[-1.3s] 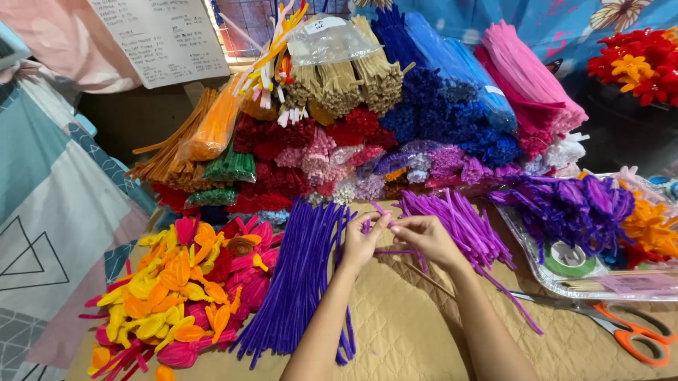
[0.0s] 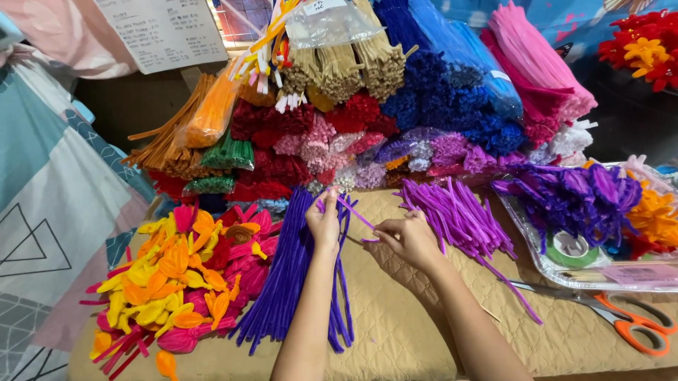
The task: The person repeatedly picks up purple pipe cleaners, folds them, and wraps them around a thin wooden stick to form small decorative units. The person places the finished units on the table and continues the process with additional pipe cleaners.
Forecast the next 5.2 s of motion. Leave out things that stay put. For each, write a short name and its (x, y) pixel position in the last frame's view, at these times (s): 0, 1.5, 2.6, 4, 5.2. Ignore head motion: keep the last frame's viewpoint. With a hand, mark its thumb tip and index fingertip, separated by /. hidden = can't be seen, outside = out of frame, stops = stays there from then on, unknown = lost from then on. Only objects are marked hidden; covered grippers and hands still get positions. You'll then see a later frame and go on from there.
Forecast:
bunch of folded magenta pipe cleaners: (337, 205) (372, 220) (364, 208) (349, 209) (324, 205)
short magenta pipe cleaner: (372, 240) (372, 240) (372, 240) (387, 226) (375, 210)
left hand: (334, 192)/(335, 188) (394, 218)/(392, 213) (389, 204)/(385, 205) (372, 196)/(370, 194) (340, 186)/(337, 186)
right hand: (377, 234)/(375, 233) (400, 227)/(402, 193) (383, 220)/(381, 216) (383, 228)/(380, 224) (389, 231)/(387, 226)

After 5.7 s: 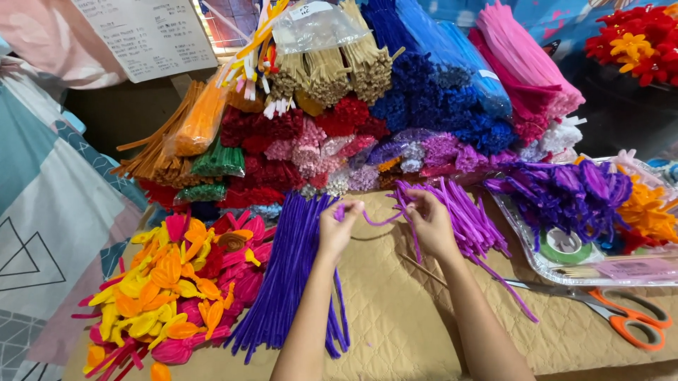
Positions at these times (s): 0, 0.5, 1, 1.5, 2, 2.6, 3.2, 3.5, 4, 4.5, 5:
bunch of folded magenta pipe cleaners: (339, 213) (363, 221) (338, 213) (333, 214) (350, 216) (337, 214) (358, 218) (362, 219) (366, 217) (360, 212) (366, 213)
short magenta pipe cleaner: (379, 222) (386, 233) (369, 209) (368, 208) (366, 200) (367, 213) (374, 200) (374, 201) (386, 197) hidden hidden
left hand: (363, 203)/(360, 203) (388, 221)/(387, 217) (354, 201)/(353, 200) (353, 199)/(353, 202) (377, 206)/(374, 206) (362, 199)/(359, 198) (385, 212)/(379, 209) (380, 215)/(378, 214) (383, 210)/(381, 213) (350, 196)/(351, 176) (364, 201)/(361, 175)
right hand: (407, 213)/(405, 191) (390, 226)/(397, 191) (372, 225)/(374, 213) (380, 219)/(378, 214) (377, 222)/(373, 216) (378, 229)/(375, 227) (385, 220)/(382, 216) (384, 218)/(382, 216) (386, 209)/(385, 207) (379, 225)/(377, 226) (379, 222)/(377, 225)

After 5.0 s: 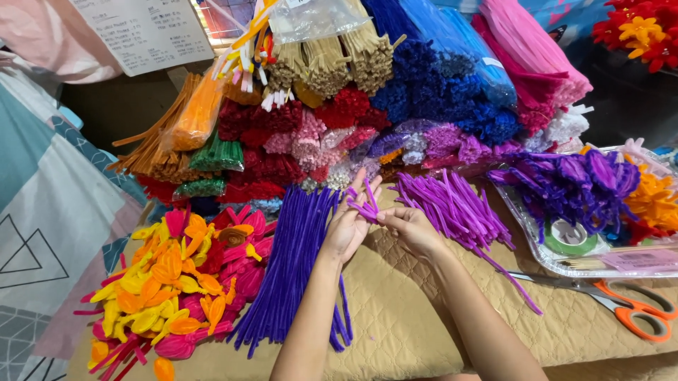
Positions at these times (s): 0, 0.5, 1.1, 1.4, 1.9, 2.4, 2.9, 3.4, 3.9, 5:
left hand: (362, 195)/(360, 169) (378, 201)/(375, 199) (378, 200)/(373, 205) (382, 201)/(375, 203) (378, 201)/(374, 203) (379, 201)/(375, 205) (334, 186)/(337, 169) (338, 192)/(368, 193) (357, 193)/(339, 183) (351, 190)/(348, 180)
right hand: (378, 216)/(376, 219) (385, 209)/(382, 207) (377, 214)/(378, 209) (378, 208)/(379, 204) (376, 214)/(376, 208) (379, 206)/(380, 203) (370, 223)/(370, 224) (380, 204)/(380, 203) (381, 212)/(379, 210) (391, 210)/(390, 212)

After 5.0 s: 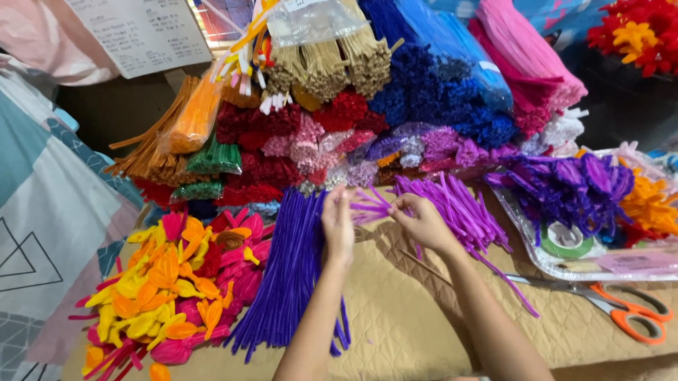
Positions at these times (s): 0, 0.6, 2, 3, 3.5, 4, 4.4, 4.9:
bunch of folded magenta pipe cleaners: (372, 208) (391, 256) (365, 215) (295, 206) (366, 214) (368, 215) (347, 209) (325, 209)
long dark purple pipe cleaner: hidden hidden hidden (364, 196) (395, 242) (387, 235) (370, 220) (355, 211)
left hand: (352, 194)/(349, 185) (413, 257)/(415, 272) (377, 212)/(388, 208) (291, 188)/(295, 174) (380, 210)/(388, 202) (388, 202)/(396, 211) (358, 197)/(369, 191) (331, 194)/(341, 185)
right hand: (391, 215)/(391, 216) (397, 237)/(391, 238) (419, 170)/(418, 150) (421, 199)/(423, 199) (398, 206)/(400, 195) (388, 216)/(385, 207) (375, 223)/(381, 201) (369, 235)/(376, 218)

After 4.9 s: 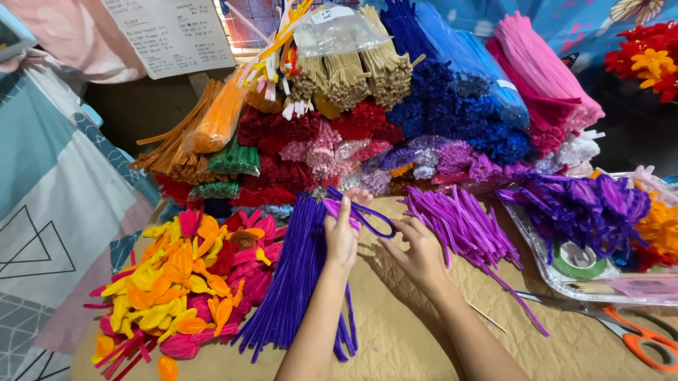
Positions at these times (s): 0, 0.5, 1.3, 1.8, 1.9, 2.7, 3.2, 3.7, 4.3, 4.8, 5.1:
bunch of folded magenta pipe cleaners: (338, 212) (335, 213) (368, 211) (341, 207) (352, 211) (357, 216) (363, 222) (375, 240) stops
long dark purple pipe cleaner: (368, 216) (356, 211) (385, 186) (364, 216) (373, 220) (427, 287) (413, 287) (405, 279) (394, 293) stops
left hand: (345, 197)/(355, 189) (341, 198)/(349, 189) (385, 209)/(388, 220) (353, 200)/(357, 210) (369, 204)/(370, 213) (372, 217)/(384, 212) (377, 226)/(388, 221) (385, 254)/(393, 255) (393, 252)/(393, 259) (388, 247)/(385, 259) (388, 249)/(382, 261)
right hand: (381, 240)/(389, 223) (386, 236)/(383, 234) (382, 206)/(382, 204) (385, 224)/(383, 218) (392, 229)/(388, 221) (394, 246)/(393, 254) (389, 246)/(391, 255) (381, 242)/(382, 247) (387, 235)/(387, 234) (384, 243)/(384, 241) (386, 242)/(386, 241)

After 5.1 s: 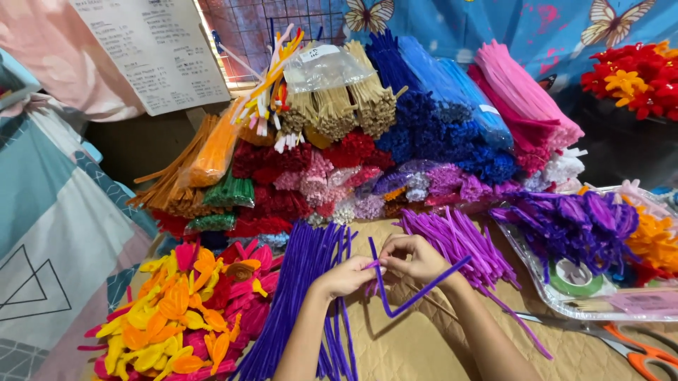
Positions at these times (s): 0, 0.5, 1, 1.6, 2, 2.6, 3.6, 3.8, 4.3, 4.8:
bunch of folded magenta pipe cleaners: (372, 266) (380, 268) (372, 268) (365, 281) (363, 273) (369, 268) (356, 257) (351, 265) (352, 281) (362, 259)
long dark purple pipe cleaner: (390, 312) (395, 317) (393, 269) (377, 275) (381, 266) (391, 258) (381, 230) (376, 238) (398, 269) (383, 253)
left hand: (383, 270)/(377, 283) (393, 272)/(392, 283) (379, 275)/(385, 283) (378, 286)/(383, 297) (378, 280)/(378, 277) (382, 264)/(383, 258) (364, 238)/(367, 240) (364, 243)/(366, 247) (370, 265)/(372, 266) (375, 259)/(373, 257)
right hand: (379, 264)/(379, 263) (386, 254)/(384, 255) (375, 274)/(377, 248) (380, 277)/(378, 274) (381, 272)/(384, 270) (390, 262)/(392, 259) (390, 233)/(392, 234) (382, 255)/(377, 246) (377, 263)/(372, 263) (386, 250)/(385, 254)

